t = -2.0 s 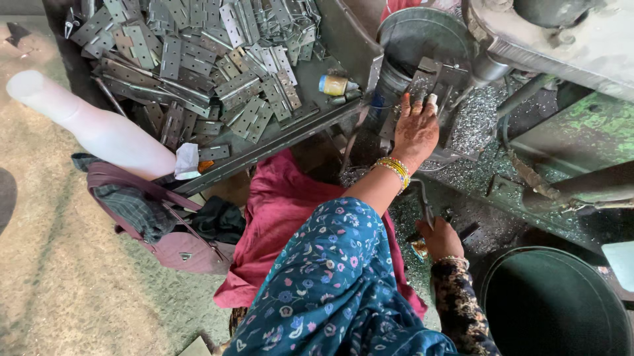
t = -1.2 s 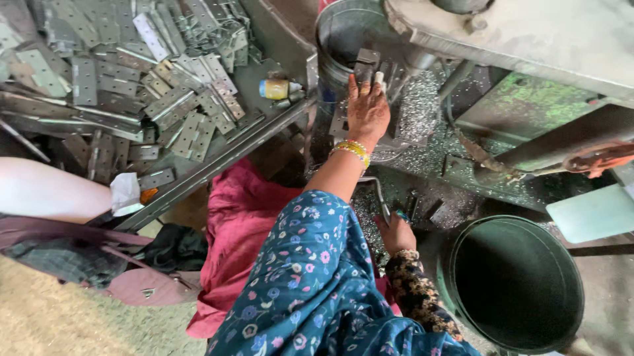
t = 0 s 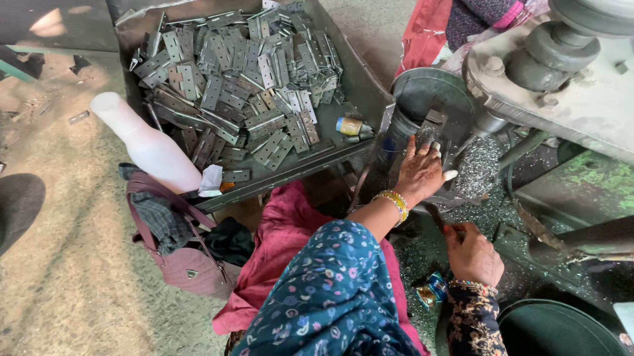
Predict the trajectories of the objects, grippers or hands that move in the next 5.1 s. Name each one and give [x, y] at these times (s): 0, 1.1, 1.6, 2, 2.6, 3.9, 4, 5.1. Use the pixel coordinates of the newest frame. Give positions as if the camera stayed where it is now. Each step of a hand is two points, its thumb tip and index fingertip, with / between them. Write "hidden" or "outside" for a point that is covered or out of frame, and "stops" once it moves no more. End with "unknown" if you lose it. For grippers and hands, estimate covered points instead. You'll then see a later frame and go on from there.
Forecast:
bent metal lever handle: [439, 220] [440, 224] [441, 226] [438, 227] [431, 250] [440, 249] [439, 245] [431, 251]
steel hinge: [432, 144] [441, 168] [435, 162] [434, 157] [433, 154] [440, 134] stops
left hand: [452, 174]/[435, 156] [445, 185]/[433, 174] [437, 194]/[431, 176] [435, 179]/[433, 176] [434, 176]/[432, 170] [445, 157]/[444, 142] stops
right hand: [447, 227]/[456, 228] [446, 232]/[458, 234] [444, 238]/[458, 235] [439, 246]/[452, 237] [427, 262]/[437, 268] [432, 261]/[444, 267] [434, 259]/[447, 267] [426, 260]/[441, 269]

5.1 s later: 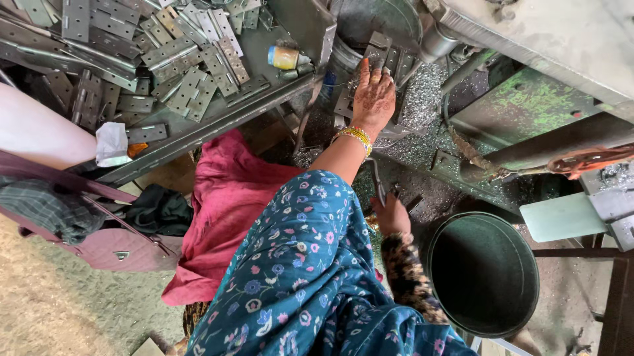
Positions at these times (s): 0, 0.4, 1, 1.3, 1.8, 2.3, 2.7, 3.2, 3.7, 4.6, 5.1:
bent metal lever handle: [378, 186] [384, 179] [379, 188] [382, 184] [388, 174] [387, 162] [385, 162] hidden hidden [386, 170] [375, 189]
steel hinge: [220, 73] [220, 73] [220, 73] [220, 73] [220, 73] [224, 57] [301, 73] [396, 142] [406, 149] [383, 81] [381, 79]
left hand: [392, 86]/[390, 73] [390, 87]/[390, 69] [390, 82]/[389, 74] [392, 78]/[390, 67] [326, 108]/[334, 90] [239, 65]/[236, 48] [312, 94]/[311, 87] [398, 156]/[406, 160] [406, 160]/[411, 158] [386, 125]/[377, 108] [388, 113]/[381, 95]
right hand: [374, 196]/[388, 201] [377, 194]/[390, 197] [373, 200]/[378, 204] [377, 196]/[389, 200] [392, 190]/[404, 184] [398, 175]/[409, 173] [388, 170]/[400, 156] [396, 174]/[409, 146] [400, 175]/[409, 152] [380, 185]/[392, 168] [370, 201]/[378, 203]

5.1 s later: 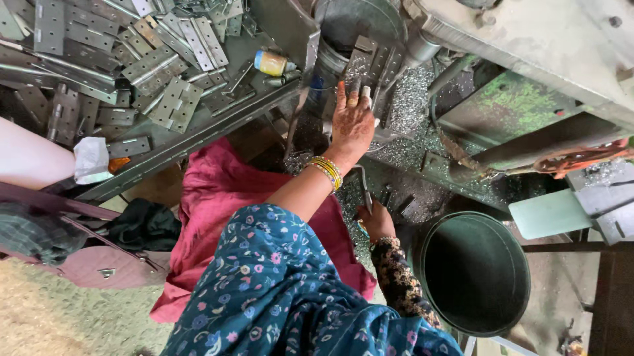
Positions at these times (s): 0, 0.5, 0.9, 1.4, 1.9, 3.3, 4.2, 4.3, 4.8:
bent metal lever handle: [366, 193] [371, 184] [369, 185] [371, 182] [383, 184] [373, 183] [377, 185] [370, 186] [368, 183]
steel hinge: [367, 83] [365, 74] [363, 65] [364, 64] [388, 74] [362, 91] [362, 80] [363, 77] [363, 83]
left hand: [375, 116]/[368, 99] [368, 107]/[366, 99] [370, 98]/[369, 84] [373, 92]/[373, 77] [395, 100]/[396, 89] [366, 115]/[365, 101] [366, 103]/[365, 94] stops
right hand: [361, 205]/[370, 206] [368, 200]/[377, 205] [368, 201]/[377, 207] [377, 192]/[389, 185] [402, 166]/[413, 162] [384, 184]/[383, 203] [384, 186]/[387, 201] [380, 187]/[382, 201] [376, 189]/[377, 209]

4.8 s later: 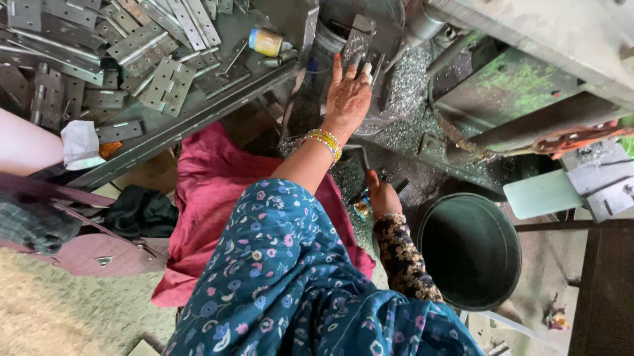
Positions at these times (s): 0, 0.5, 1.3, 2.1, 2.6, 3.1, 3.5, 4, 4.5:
bent metal lever handle: [366, 166] [366, 162] [366, 177] [379, 156] [374, 156] [372, 159] [368, 172] [367, 170] [374, 163]
steel hinge: [363, 62] [362, 55] [367, 42] hidden hidden hidden hidden hidden hidden
steel hinge: [167, 86] [167, 86] [167, 86] [158, 69] [243, 70] [362, 77] [366, 71] [365, 62] [365, 53]
left hand: [366, 86]/[367, 76] [368, 82]/[366, 72] [377, 69]/[374, 60] [183, 82]/[172, 64] [232, 80]/[229, 66] [366, 112]/[362, 100] [368, 103]/[364, 95] [363, 102]/[359, 94] [369, 87]/[366, 80]
right hand: [374, 173]/[374, 193] [371, 172]/[371, 186] [362, 182]/[367, 193] [391, 162]/[399, 159] [378, 166]/[388, 161] [367, 174]/[378, 171] [363, 182]/[369, 185] [362, 183]/[372, 190] [368, 181]/[376, 185]

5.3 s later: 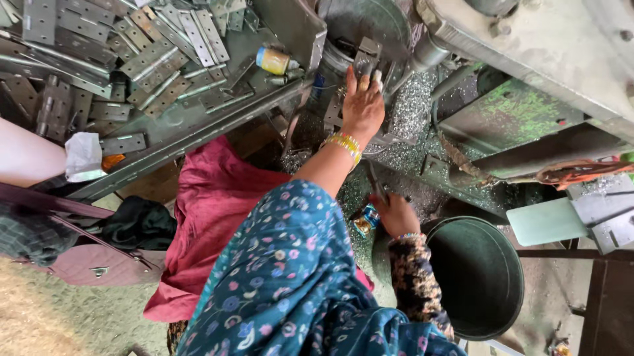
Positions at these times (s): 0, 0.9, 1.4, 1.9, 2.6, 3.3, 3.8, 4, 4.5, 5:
bent metal lever handle: [375, 183] [387, 190] [387, 190] [366, 190] [366, 193] [370, 190] [382, 189] [382, 189] [375, 186] [369, 186]
steel hinge: [372, 69] [391, 82] [372, 94] [372, 83] [371, 63] hidden hidden hidden hidden hidden
steel hinge: [153, 65] [153, 65] [153, 65] [153, 65] [153, 65] [153, 65] [227, 65] [233, 79] [373, 100] [375, 90]
left hand: [378, 98]/[376, 84] [388, 115]/[391, 94] [370, 135]/[365, 128] [369, 120]/[366, 111] [380, 99]/[375, 94] [367, 103]/[363, 86] [218, 72]/[220, 72] [225, 87]/[225, 80] [375, 136]/[365, 121] [374, 120]/[369, 118]
right hand: [370, 203]/[379, 210] [410, 170]/[418, 167] [402, 167]/[406, 171] [364, 202]/[370, 207] [364, 204]/[367, 206] [364, 207]/[375, 211] [406, 174]/[413, 176] [403, 176]/[407, 179] [385, 185]/[393, 187] [366, 198]/[373, 202]

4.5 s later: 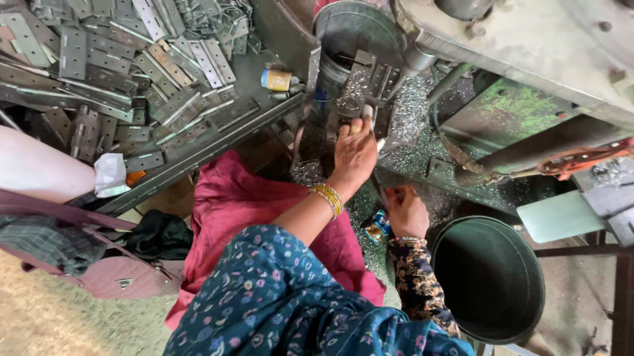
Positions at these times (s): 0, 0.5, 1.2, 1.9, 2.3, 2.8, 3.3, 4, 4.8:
steel hinge: [369, 107] [371, 97] [369, 81] [368, 68] [368, 136] [375, 105] [370, 101] [365, 81] hidden
left hand: [376, 142]/[366, 128] [374, 127]/[370, 125] [375, 116]/[371, 114] [377, 104]/[373, 100] [364, 147]/[372, 133] [380, 125]/[385, 110] [374, 130]/[368, 121] [375, 113]/[371, 110] [372, 105]/[370, 99]
right hand: [390, 188]/[398, 189] [373, 203]/[381, 207] [375, 209]/[385, 213] [367, 218]/[368, 218] [406, 178]/[411, 177] [405, 183]/[408, 183] [378, 207]/[384, 210] [375, 206]/[386, 211] [375, 211]/[386, 214]

